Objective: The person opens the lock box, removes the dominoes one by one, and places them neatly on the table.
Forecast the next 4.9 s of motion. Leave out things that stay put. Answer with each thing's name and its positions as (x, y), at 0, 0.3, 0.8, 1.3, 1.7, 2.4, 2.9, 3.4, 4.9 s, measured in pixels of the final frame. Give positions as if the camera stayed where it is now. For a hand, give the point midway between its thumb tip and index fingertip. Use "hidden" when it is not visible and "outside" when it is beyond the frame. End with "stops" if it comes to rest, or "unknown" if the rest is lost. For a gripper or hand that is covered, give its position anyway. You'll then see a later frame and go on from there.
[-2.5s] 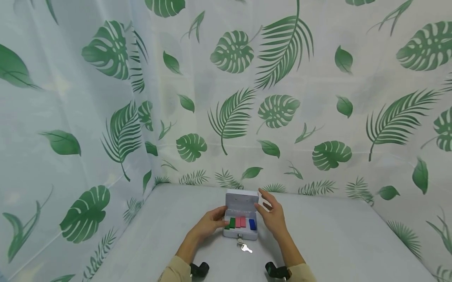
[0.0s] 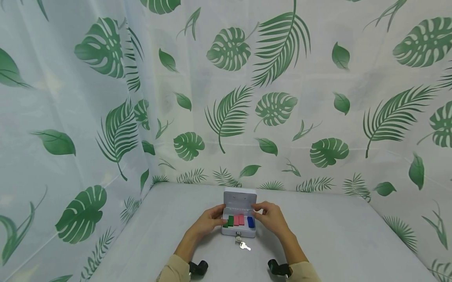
right hand: (259, 210) (258, 212) (257, 217) (256, 218) (257, 219) (256, 221) (254, 221) (254, 221) (255, 216)

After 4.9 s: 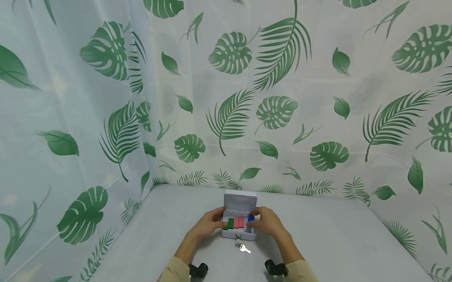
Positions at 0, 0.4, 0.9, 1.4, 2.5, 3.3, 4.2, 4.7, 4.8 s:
blue domino: (251, 218) (252, 216) (254, 215) (256, 215) (262, 218) (261, 222) stops
right hand: (255, 219) (257, 217) (260, 216) (262, 215) (267, 218) (266, 223) stops

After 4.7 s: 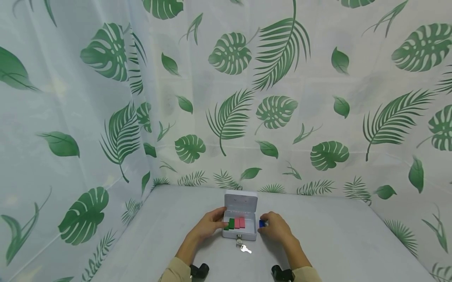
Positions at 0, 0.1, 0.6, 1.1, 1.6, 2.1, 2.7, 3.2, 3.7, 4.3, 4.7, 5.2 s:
right hand: (267, 224) (268, 224) (268, 219) (265, 214) (256, 214) (253, 215) (250, 218) (250, 220) (248, 222) stops

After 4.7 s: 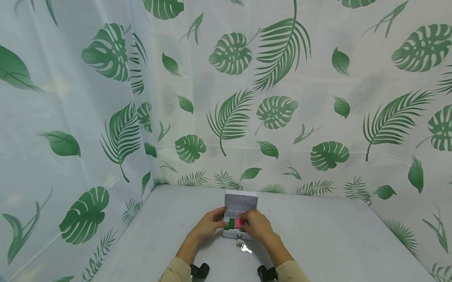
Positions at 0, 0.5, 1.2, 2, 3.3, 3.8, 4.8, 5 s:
pink domino: (242, 222) (242, 222) (241, 222) (243, 220) (251, 218) (253, 217) (259, 216) (260, 216)
right hand: (248, 223) (248, 225) (249, 225) (251, 220) (258, 217) (260, 217) (266, 217) (267, 216)

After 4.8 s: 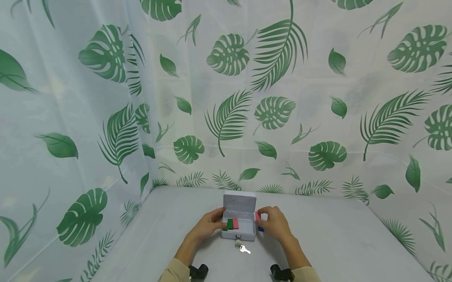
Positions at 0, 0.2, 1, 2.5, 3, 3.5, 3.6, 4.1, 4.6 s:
pink domino: (258, 216) (259, 216) (264, 219) (266, 223) stops
right hand: (264, 217) (265, 216) (269, 219) (272, 223) stops

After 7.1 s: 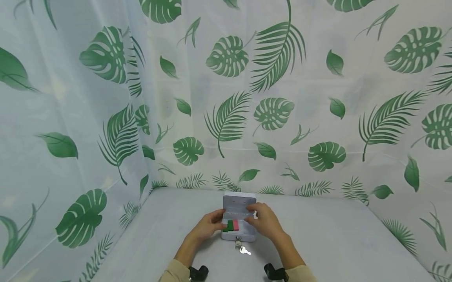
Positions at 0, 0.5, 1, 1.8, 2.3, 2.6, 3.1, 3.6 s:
right hand: (253, 214) (248, 216) (245, 219) (240, 220) stops

